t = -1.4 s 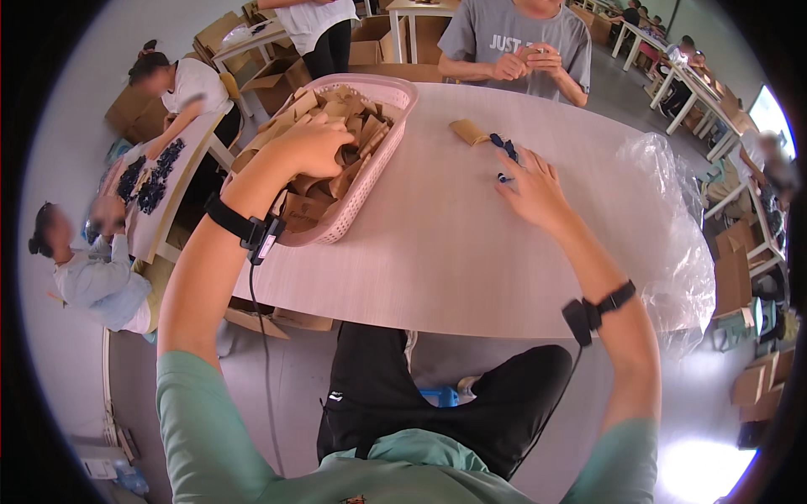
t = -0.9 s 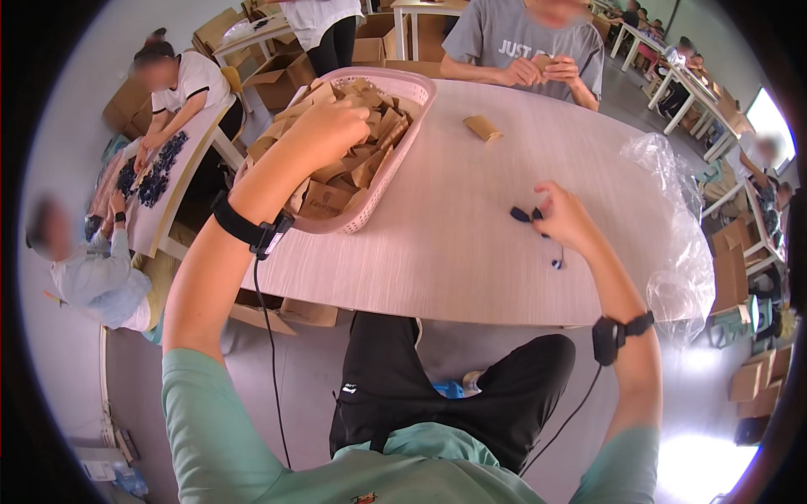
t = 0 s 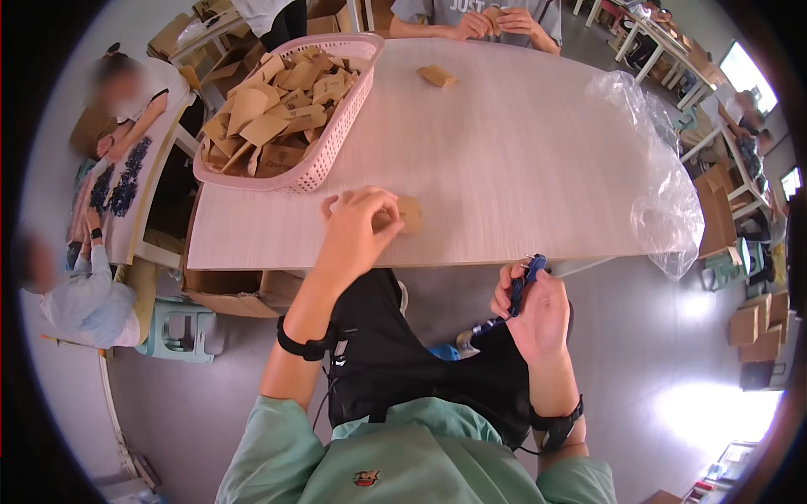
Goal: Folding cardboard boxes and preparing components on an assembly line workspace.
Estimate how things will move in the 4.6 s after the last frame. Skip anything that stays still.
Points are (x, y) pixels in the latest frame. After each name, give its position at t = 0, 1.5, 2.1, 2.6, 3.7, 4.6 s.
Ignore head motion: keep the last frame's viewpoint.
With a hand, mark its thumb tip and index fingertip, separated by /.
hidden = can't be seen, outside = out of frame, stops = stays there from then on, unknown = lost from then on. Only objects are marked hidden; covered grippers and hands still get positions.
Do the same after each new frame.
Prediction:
small brown cardboard pillow box: (403, 215) (424, 304) (431, 304) (437, 303) (457, 345) (456, 332)
bundled dark blue earphones: (526, 281) (469, 297) (469, 303) (473, 299) (513, 293) (526, 309)
left hand: (395, 227)/(388, 220) (448, 307)/(458, 297) (455, 311)/(458, 313) (460, 315)/(465, 310) (463, 341)/(491, 333) (477, 344)/(493, 307)
right hand: (533, 280)/(519, 275) (487, 289)/(480, 291) (467, 312)/(485, 300) (459, 300)/(443, 284) (543, 262)/(506, 281) (552, 279)/(519, 301)

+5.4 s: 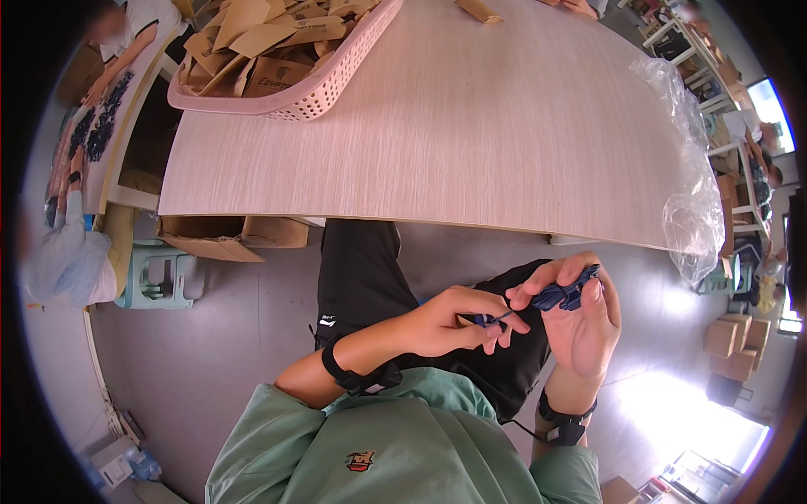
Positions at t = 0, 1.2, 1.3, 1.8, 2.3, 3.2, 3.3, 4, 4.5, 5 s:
small brown cardboard pillow box: (470, 323) (469, 311) (465, 312) (470, 298) (475, 300) (470, 292) (477, 290) (488, 296) (482, 295) (479, 304)
bundled dark blue earphones: (560, 295) (540, 299) (537, 300) (529, 298) (504, 298) (529, 293) (537, 290) (544, 295) (532, 304) (518, 300)
left hand: (494, 337)/(518, 330) (478, 309)/(497, 308) (465, 293)/(493, 307) (479, 312)/(506, 300) (500, 319)/(513, 295) (486, 309)/(516, 256) (495, 305)/(515, 272) (511, 321)/(514, 314) (513, 318)/(517, 307) (499, 335)/(519, 305)
right hand: (607, 280)/(560, 279) (570, 293)/(531, 283) (539, 303)/(519, 285) (530, 298)/(509, 284) (514, 296)/(489, 291) (529, 297)/(498, 289) (537, 291)/(508, 277) (522, 295)/(518, 276) (522, 307)/(507, 289) (512, 303)/(480, 286)

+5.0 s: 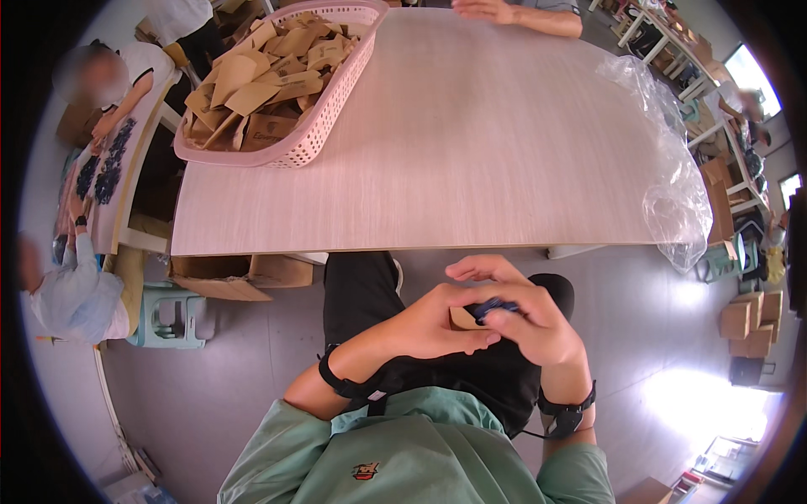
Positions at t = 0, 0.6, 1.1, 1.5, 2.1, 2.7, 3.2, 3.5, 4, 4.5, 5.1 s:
small brown cardboard pillow box: (465, 318) (450, 225) (451, 204) (457, 204) (456, 195) (449, 174) (448, 172) (448, 171) (448, 175) (462, 174) (440, 178)
bundled dark blue earphones: (493, 307) (458, 218) (453, 199) hidden hidden hidden hidden hidden hidden hidden hidden
left hand: (487, 345)/(503, 315) (480, 239)/(487, 231) (475, 209)/(487, 199) (478, 214)/(490, 205) (469, 213)/(484, 202) (457, 185)/(446, 160) (454, 181)/(448, 158) (443, 171)/(443, 148) (433, 170)/(457, 154) (464, 191)/(454, 164) (430, 172)/(423, 156)
right hand: (487, 311)/(458, 299) (469, 231)/(449, 200) (468, 209)/(466, 197) (465, 214)/(466, 198) (458, 207)/(460, 192) (462, 177)/(464, 152) (454, 164)/(452, 157) (452, 164)/(443, 159) (458, 171)/(434, 160) (445, 198)/(463, 145) (449, 163)/(447, 152)

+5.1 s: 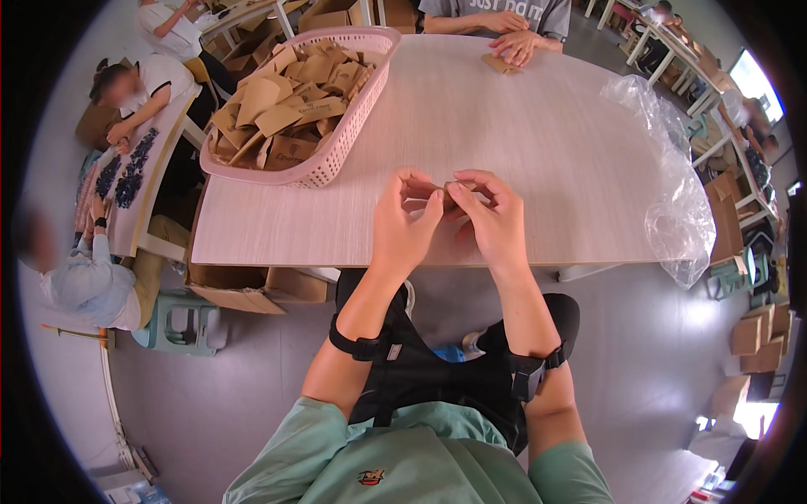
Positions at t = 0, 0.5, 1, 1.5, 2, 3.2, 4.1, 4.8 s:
small brown cardboard pillow box: (448, 200) (442, 205) (441, 245) (432, 261) (437, 264) hidden hidden hidden
left hand: (438, 195)/(432, 180) (427, 197)/(429, 185) (421, 234)/(444, 230) (429, 273)/(440, 239) (434, 276)/(442, 245) (473, 96)/(472, 62) (413, 236)/(420, 199) (424, 243)/(428, 204)
right hand: (456, 187)/(454, 176) (455, 204)/(453, 192) (460, 231)/(462, 226) (462, 245)/(464, 247) (460, 248)/(461, 250) (513, 217)/(530, 187) outside (463, 440)/(435, 428)

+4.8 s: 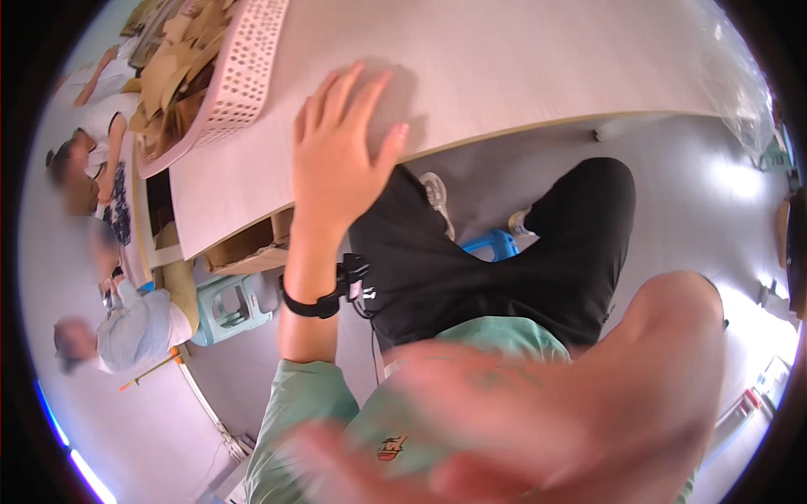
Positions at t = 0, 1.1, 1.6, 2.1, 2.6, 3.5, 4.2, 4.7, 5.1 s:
left hand: (402, 127)/(387, 77) (426, 98)/(403, 51) (423, 101)/(401, 57) (416, 103)/(397, 58) (415, 105)/(395, 61) (425, 97)/(397, 58) (426, 96)/(399, 55) (420, 101)/(395, 60) (420, 101)/(397, 61)
right hand: (474, 452)/(412, 458) (521, 72)/(522, 20) (521, 72)/(524, 22) (514, 72)/(520, 22) (513, 73)/(520, 23) (525, 70)/(526, 22) (525, 66)/(521, 24) unknown

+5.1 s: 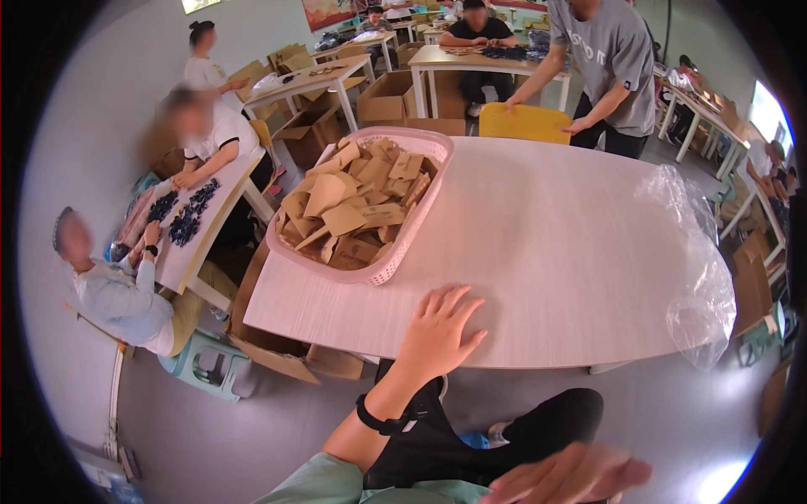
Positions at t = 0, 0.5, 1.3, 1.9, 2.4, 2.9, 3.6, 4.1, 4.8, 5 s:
right hand: (669, 448)/(534, 490) (562, 318)/(576, 290) stops

